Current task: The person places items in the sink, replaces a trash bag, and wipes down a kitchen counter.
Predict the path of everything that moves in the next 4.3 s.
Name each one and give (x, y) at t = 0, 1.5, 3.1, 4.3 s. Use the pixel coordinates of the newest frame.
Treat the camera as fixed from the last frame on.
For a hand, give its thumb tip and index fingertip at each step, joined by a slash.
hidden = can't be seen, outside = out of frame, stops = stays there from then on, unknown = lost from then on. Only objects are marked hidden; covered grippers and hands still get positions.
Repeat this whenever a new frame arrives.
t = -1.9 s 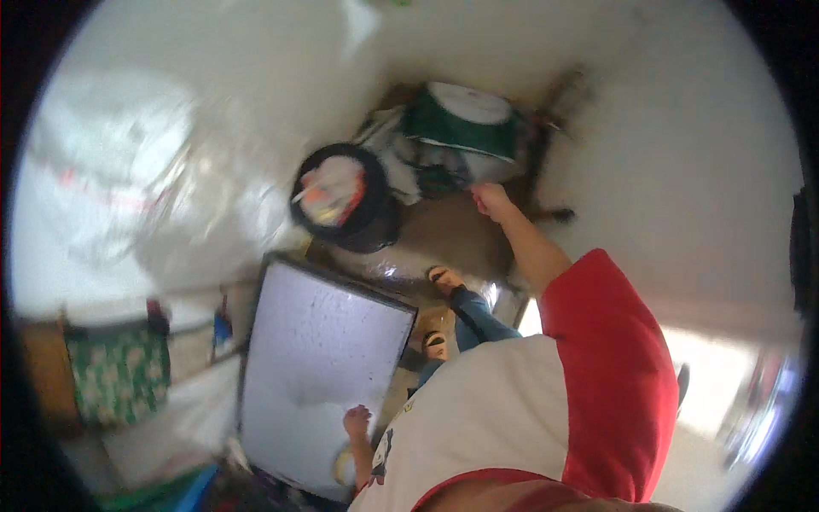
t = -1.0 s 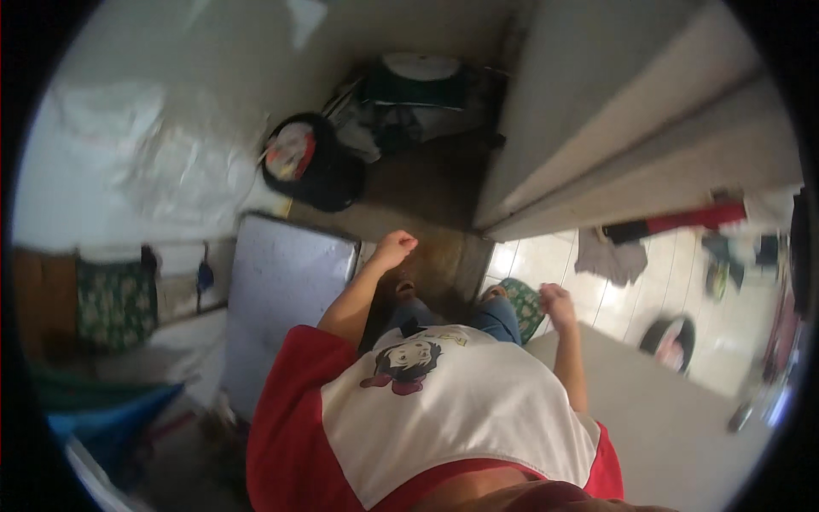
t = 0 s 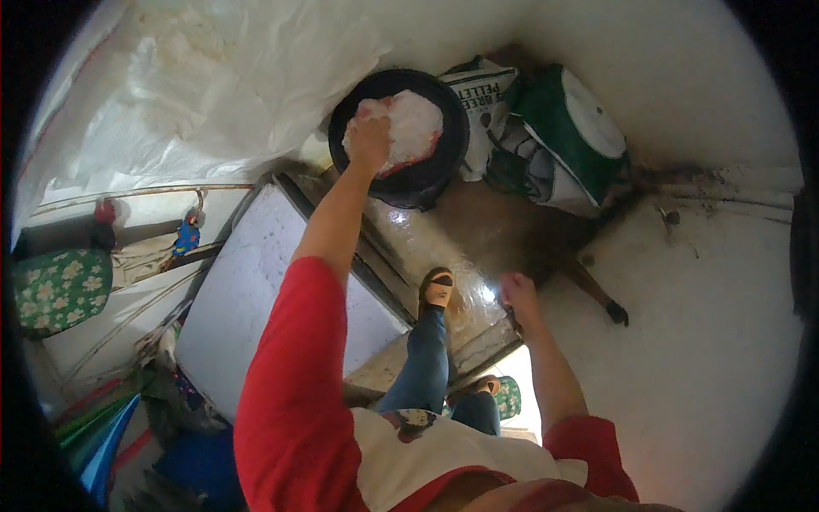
small plastic bag of trash: (399, 131) (225, 309) stops
round black bin lid: (404, 143) (308, 242) (319, 258) (333, 290)
black plastic trash bin: (415, 189) (415, 189) (489, 192) (474, 225)
left hand: (387, 139)/(379, 123) (279, 316)/(257, 309) (287, 322)/(291, 320) (310, 340)/(313, 337)
right hand: (502, 275)/(501, 281) (370, 217)/(372, 219) (549, 212)/(558, 212) (466, 285)/(462, 277)

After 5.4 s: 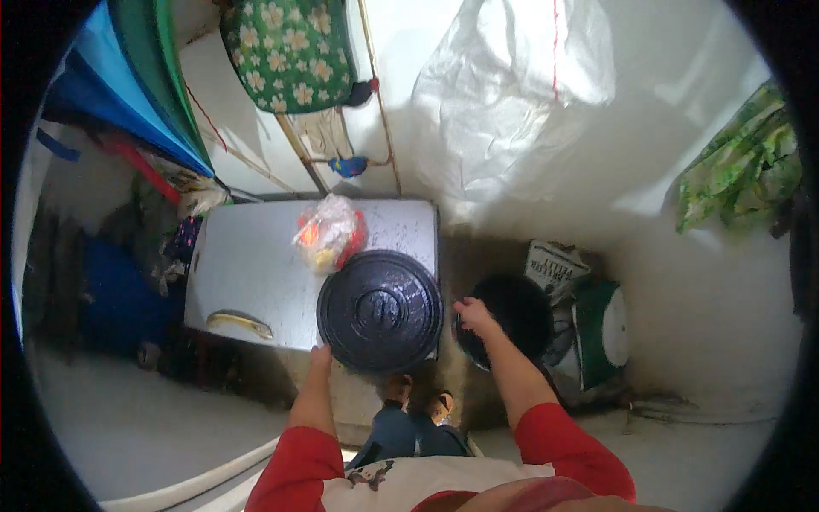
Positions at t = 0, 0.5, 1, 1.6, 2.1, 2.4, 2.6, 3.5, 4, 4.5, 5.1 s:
round black bin lid: (380, 311) (362, 310) stops
black plastic trash bin: (507, 320) (478, 339) stops
translucent crumpled white sack: (505, 102) (534, 61) (540, 82) outside outside outside outside outside outside outside (570, 205)
white woven sack: hidden (41, 160) (41, 160) (41, 160) (82, 101) (90, 121) (95, 130) (391, 232) (694, 415) (663, 401) (601, 351)
left hand: (322, 341)/(318, 344) (331, 336)/(336, 340) (332, 268)/(336, 266) unknown
right hand: (453, 304)/(464, 300) (602, 68)/(604, 96) (508, 85)/(534, 63) (345, 79)/(360, 58) unknown

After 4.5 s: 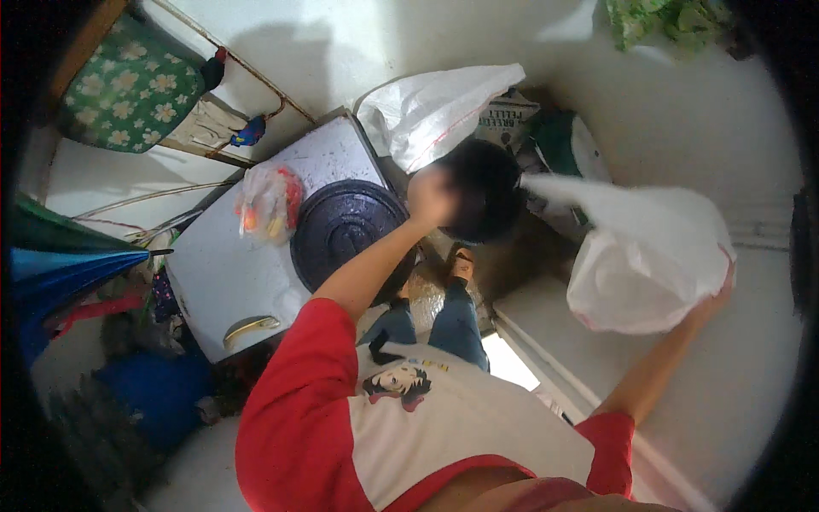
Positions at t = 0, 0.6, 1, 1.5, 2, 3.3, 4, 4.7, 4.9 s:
translucent crumpled white sack: (433, 113) (451, 97) (469, 83) outside outside outside (430, 37) stops
white woven sack: (646, 253) (571, 198) (496, 174) (498, 164) (498, 164) (498, 164) (498, 164) (490, 168) (500, 154)
left hand: (452, 196)/(446, 174) (433, 121)/(412, 91) (416, 74)/(413, 67) outside unknown
right hand: (712, 269)/(719, 250) (641, 206)/(642, 195) (529, 176)/(524, 153) outside unknown

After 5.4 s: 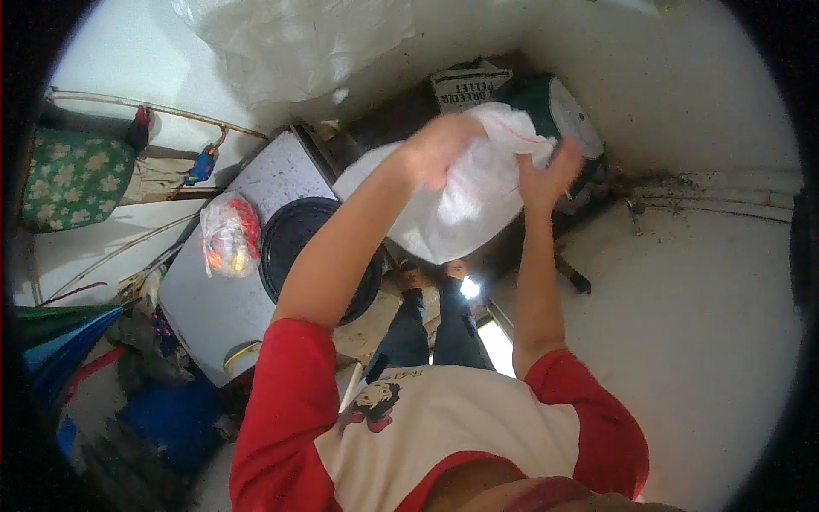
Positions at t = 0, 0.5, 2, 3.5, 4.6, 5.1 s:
white woven sack: (458, 186) (455, 169) (470, 210) (442, 210) (427, 220) (453, 184)
left hand: (481, 122)/(494, 127) (448, 166)/(368, 137) (442, 193)/(456, 194) (333, 169)/(361, 158) (371, 213)/(363, 196) (421, 188)/(398, 163)
right hand: (527, 147)/(566, 134) (548, 122)/(520, 104) (497, 188)/(509, 160) (553, 224)/(529, 220) (458, 221)/(446, 231) (490, 164)/(504, 162)

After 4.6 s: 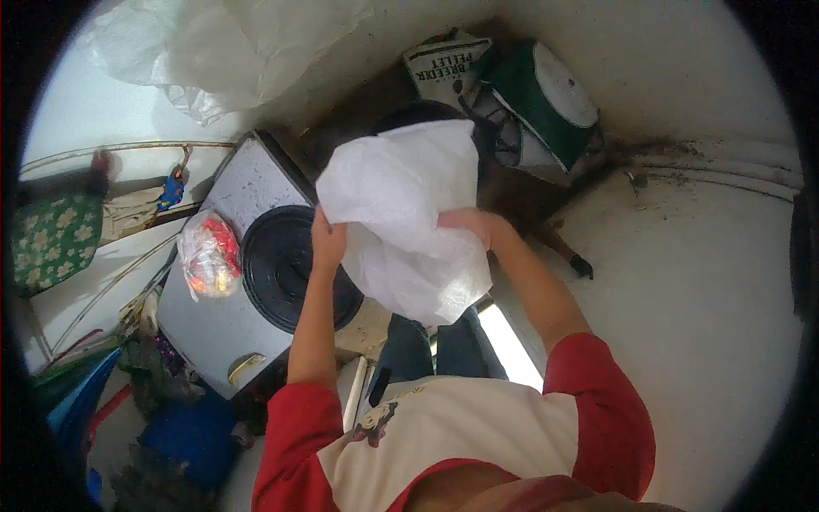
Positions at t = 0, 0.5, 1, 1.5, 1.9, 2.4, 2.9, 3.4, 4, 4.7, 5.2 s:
black plastic trash bin: (422, 120) (422, 120) (422, 120) (422, 120) (422, 120) (422, 120) (422, 120) (425, 157) (429, 169) (422, 182) (425, 185)
white woven sack: (407, 218) (435, 170) (439, 165) (423, 157) (433, 162) (431, 171) (434, 168) (434, 157) (432, 153) (425, 164) (424, 168)
left hand: (346, 214)/(336, 196) (401, 178)/(373, 154) (387, 165)/(371, 159) (363, 156)/(344, 157) (393, 152)/(401, 133) (424, 230)/(424, 197) (436, 173)/(438, 161) (400, 134)/(395, 111) (393, 124)/(390, 101) (386, 148)/(372, 123) (401, 204)/(385, 160)
right hand: (437, 220)/(427, 229) (475, 145)/(492, 141) (484, 123)/(500, 112) (464, 114)/(480, 96) (489, 223)/(477, 209) (459, 160)/(449, 143) (481, 144)/(484, 125) (486, 142)/(482, 131) (478, 131)/(489, 134) (449, 132)/(456, 130) (478, 190)/(495, 171)

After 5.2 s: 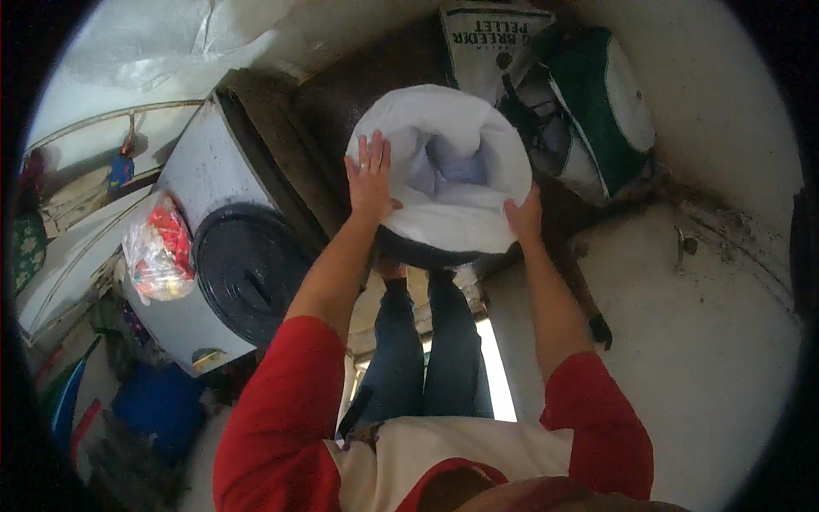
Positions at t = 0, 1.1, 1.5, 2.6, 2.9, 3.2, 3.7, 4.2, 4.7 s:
small plastic bag of trash: (159, 248) (159, 248) (161, 262) (442, 168) (448, 182) (424, 175) stops
black plastic trash bin: (439, 202) (436, 193) (436, 193) (436, 193) (436, 193) (436, 193) (406, 190) (399, 187) (399, 187)
white woven sack: (440, 169) (346, 214) (346, 214) (439, 174) (445, 177) (447, 179) (420, 159) stops
left hand: (402, 208)/(389, 147) (270, 333)/(244, 324) (285, 317)/(259, 291) (392, 232)/(391, 230) (402, 245)/(396, 233) (377, 189)/(378, 162) (346, 162)/(351, 124) (206, 310)/(192, 316) (214, 322)/(231, 311)
right hand: (504, 204)/(530, 183) (170, 291)/(142, 285) (154, 254)/(145, 243) (456, 187)/(460, 178) (460, 217)/(470, 205) (479, 256)/(497, 236) (430, 234)/(488, 225) (305, 271)/(308, 242) (391, 211)/(430, 213)

